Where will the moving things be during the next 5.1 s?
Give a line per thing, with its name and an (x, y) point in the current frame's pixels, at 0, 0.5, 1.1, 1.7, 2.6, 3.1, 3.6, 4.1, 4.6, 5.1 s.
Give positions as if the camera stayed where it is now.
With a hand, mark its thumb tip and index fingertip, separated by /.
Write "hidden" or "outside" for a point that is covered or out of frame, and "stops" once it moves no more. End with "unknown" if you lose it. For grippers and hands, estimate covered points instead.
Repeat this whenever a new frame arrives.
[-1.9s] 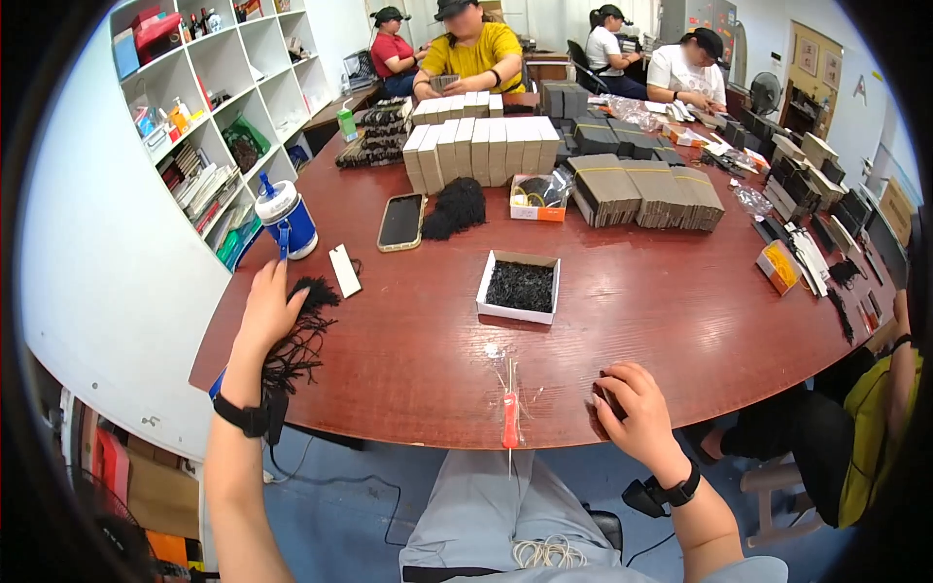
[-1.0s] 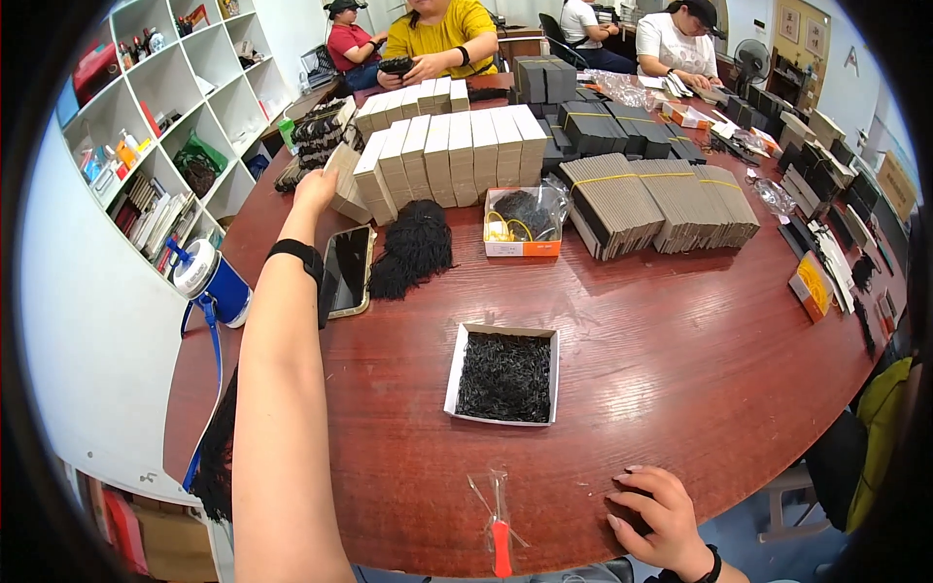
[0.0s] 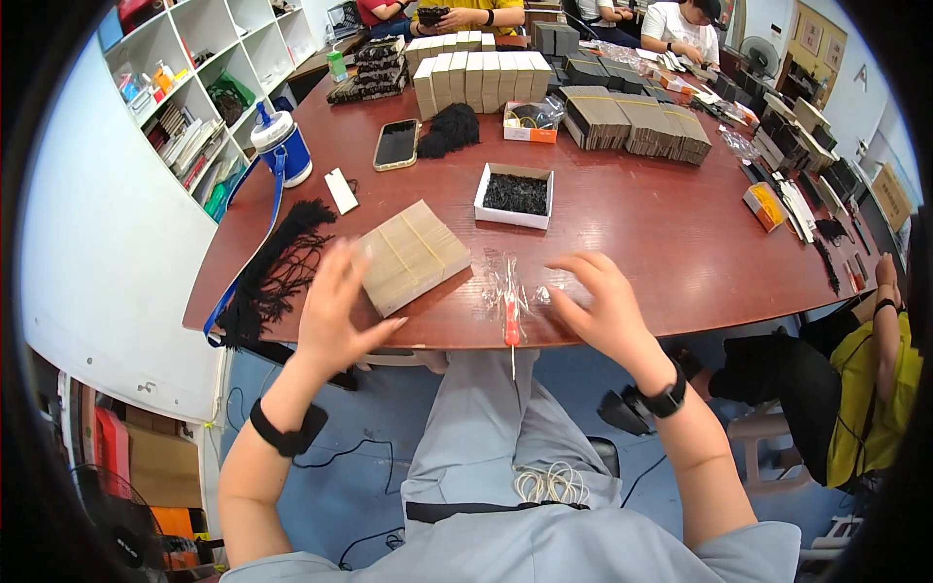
stack of beige paper tags: (411, 257) (413, 268) (424, 268) (422, 271) (423, 274) (408, 261) (403, 286) (392, 275) (372, 279) (386, 280)
yellow rubber band: (413, 252) (417, 275) (438, 262) (456, 266) hidden hidden hidden hidden hidden hidden
left hand: (394, 324)/(374, 256) (415, 312)/(376, 216) (402, 310)/(379, 230) (388, 316)/(386, 231) (386, 325)/(394, 237) (408, 267)/(349, 236) (376, 308)/(399, 238) (365, 312)/(376, 231) (385, 280)/(385, 227) (350, 293)/(388, 227)
right hand: (556, 292)/(558, 268) (387, 236)/(404, 214) (415, 223)/(423, 220) (439, 217)/(449, 226) (538, 175)/(533, 170) (456, 246)/(475, 267) (416, 251)/(417, 235) (423, 227)/(428, 211) (400, 329)/(424, 239) (429, 254)/(441, 262)

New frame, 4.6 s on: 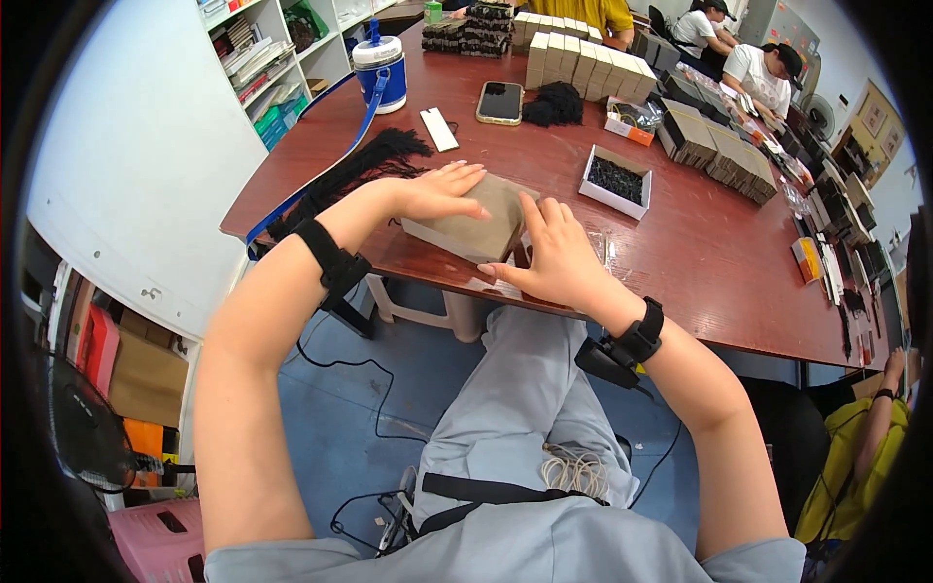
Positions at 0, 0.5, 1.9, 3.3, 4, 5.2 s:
stack of beige paper tags: (469, 220) (478, 226) (490, 175) (496, 189) (456, 153) (470, 144)
left hand: (484, 223)/(480, 176) (433, 231)/(493, 175) (515, 171)/(478, 98) (497, 185)/(480, 147) (461, 148)/(442, 120) (568, 146)/(585, 165)
right hand: (491, 275)/(532, 194) (529, 211)/(532, 223) (539, 230)/(562, 172) (551, 225)/(539, 160) (672, 276)/(674, 221) (662, 94)/(677, 86)

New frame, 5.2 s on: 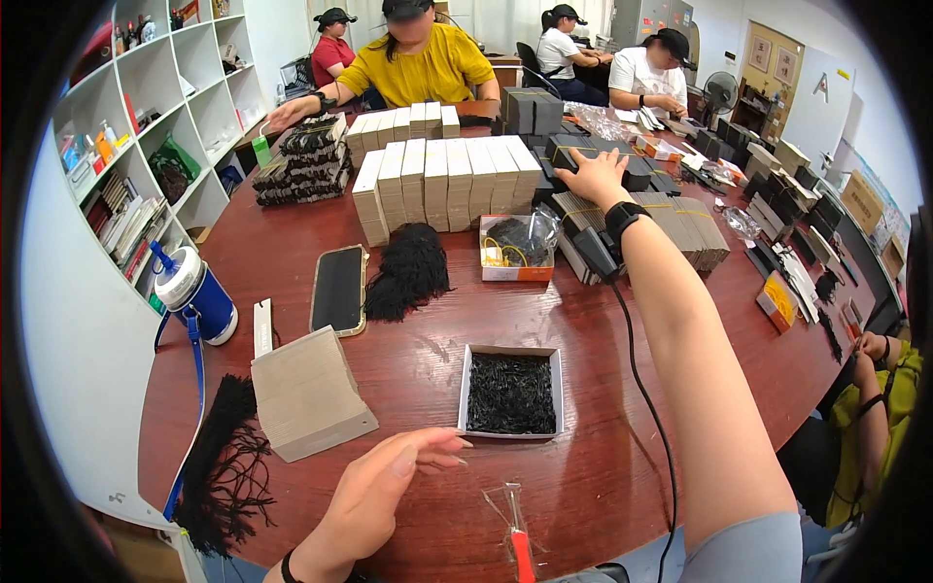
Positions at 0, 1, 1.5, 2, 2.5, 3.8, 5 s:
stack of black paper tags: (580, 154) (568, 158) (639, 113) (491, 576) outside outside outside
yellow rubber band: hidden (557, 149) (631, 105) (481, 549) outside (388, 574) outside
left hand: (406, 450)/(450, 433) (411, 440)/(453, 439) (426, 423)/(456, 420) outside/(492, 540) outside outside/(381, 536) outside
right hand: (556, 170)/(573, 150) (567, 172)/(580, 161) (642, 134)/(653, 130) (544, 570)/(498, 533) outside outside/(400, 575) outside

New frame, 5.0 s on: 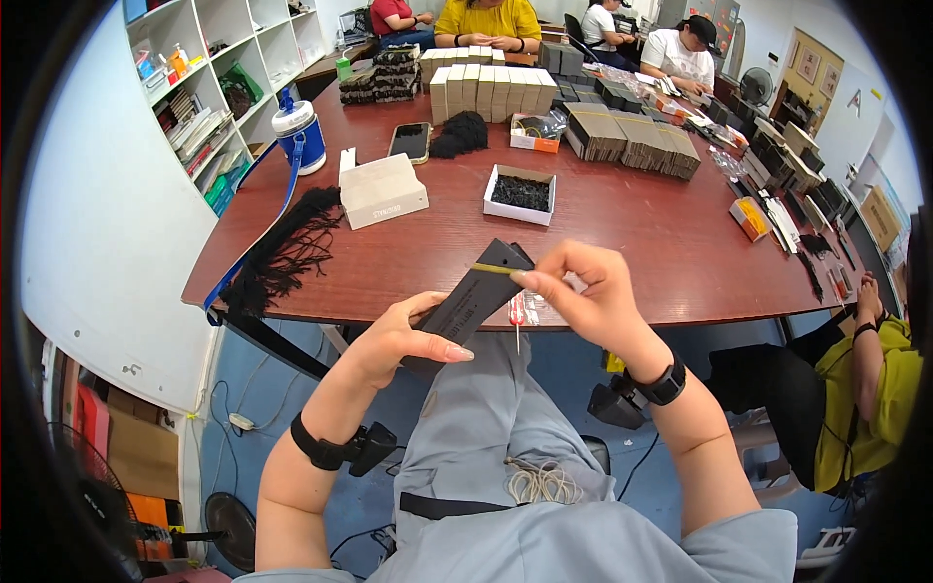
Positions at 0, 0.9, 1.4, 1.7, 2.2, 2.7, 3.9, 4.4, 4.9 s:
stack of black paper tags: (474, 296) (426, 252) (460, 301) (463, 161) (435, 175) (426, 172) (457, 182) stops
yellow rubber band: (494, 270) (489, 292) hidden hidden hidden hidden hidden (537, 122) hidden
left hand: (458, 353)/(465, 310) (390, 272)/(384, 246) (412, 285)/(422, 281) (364, 236)/(349, 176) (368, 233)/(365, 161) (390, 240)/(378, 182) (398, 182)/(389, 150) (389, 185)/(374, 166) (373, 171)/(354, 158)
right hand: (525, 282)/(545, 287) (526, 210)/(483, 283) (466, 298)/(463, 308) (493, 184)/(490, 144) (466, 197)/(448, 159) (429, 190)/(433, 157) (442, 174)/(454, 148) (535, 111)/(539, 110) (537, 118)/(545, 106)

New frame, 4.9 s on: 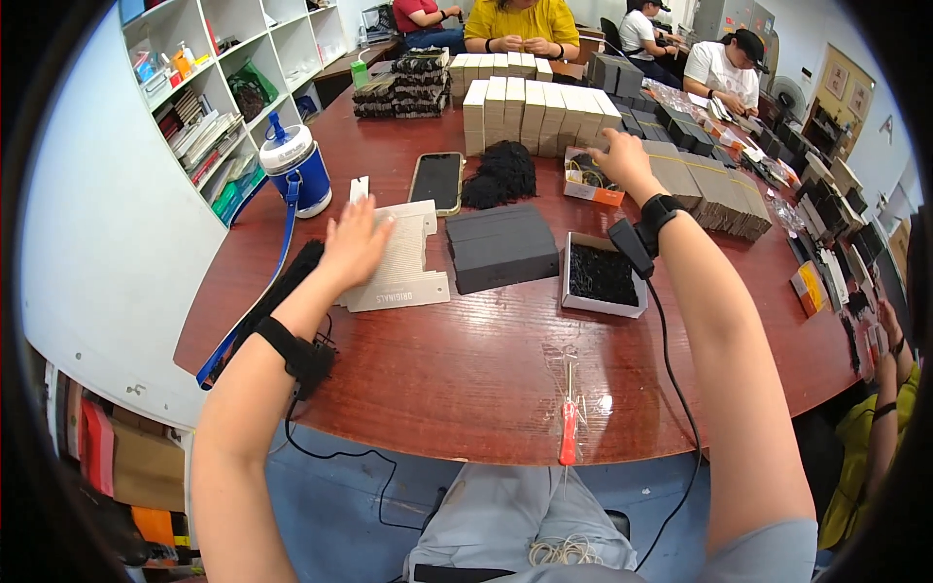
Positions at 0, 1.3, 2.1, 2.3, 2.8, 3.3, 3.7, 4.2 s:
yellow rubber band: hidden (586, 216) (586, 216) (582, 217) (585, 220) (589, 170) hidden hidden
left hand: (390, 221)/(367, 197) (457, 155)/(419, 168) (260, 245)/(284, 241) (242, 293)/(276, 291) (248, 367)/(286, 364) (255, 391)/(293, 388) (249, 434)/(283, 423) (302, 499)/(307, 490)
right hand: (594, 154)/(603, 139) (640, 243)/(638, 232) (598, 151)/(605, 149) (589, 211)/(583, 202) (586, 188)/(584, 183) (594, 162)/(593, 157) (639, 155)/(635, 143) (713, 284)/(708, 267)

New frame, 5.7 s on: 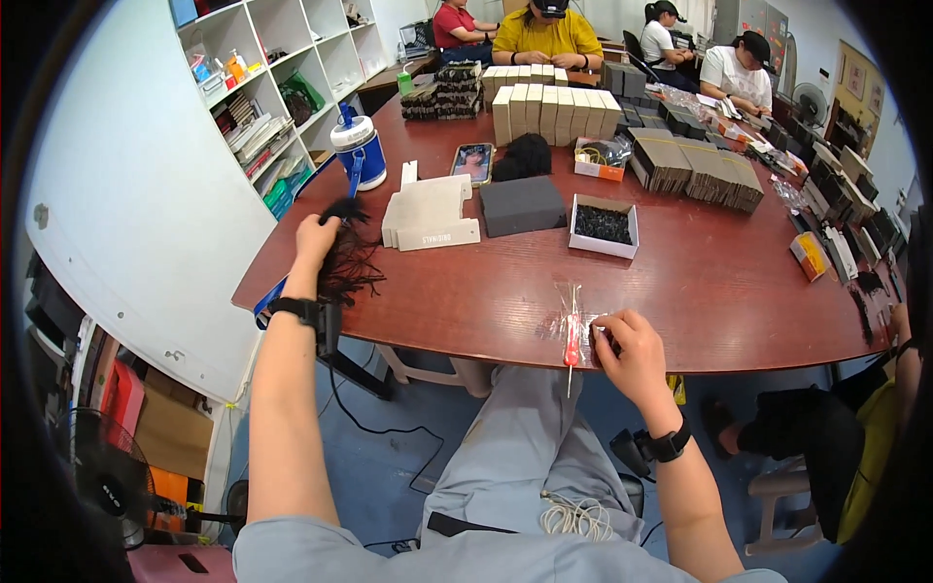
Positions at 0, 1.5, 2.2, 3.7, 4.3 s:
single black string: hidden (341, 221) (572, 270) (550, 280) (564, 251)
left hand: (336, 220)/(325, 223) (336, 209)/(328, 216) (570, 218)/(569, 227) (544, 280)/(545, 267) (572, 183)/(576, 189)
right hand: (602, 334)/(603, 326) (605, 332)/(606, 324) (585, 300)/(598, 236) (569, 272)/(567, 268) (601, 238)/(607, 223)

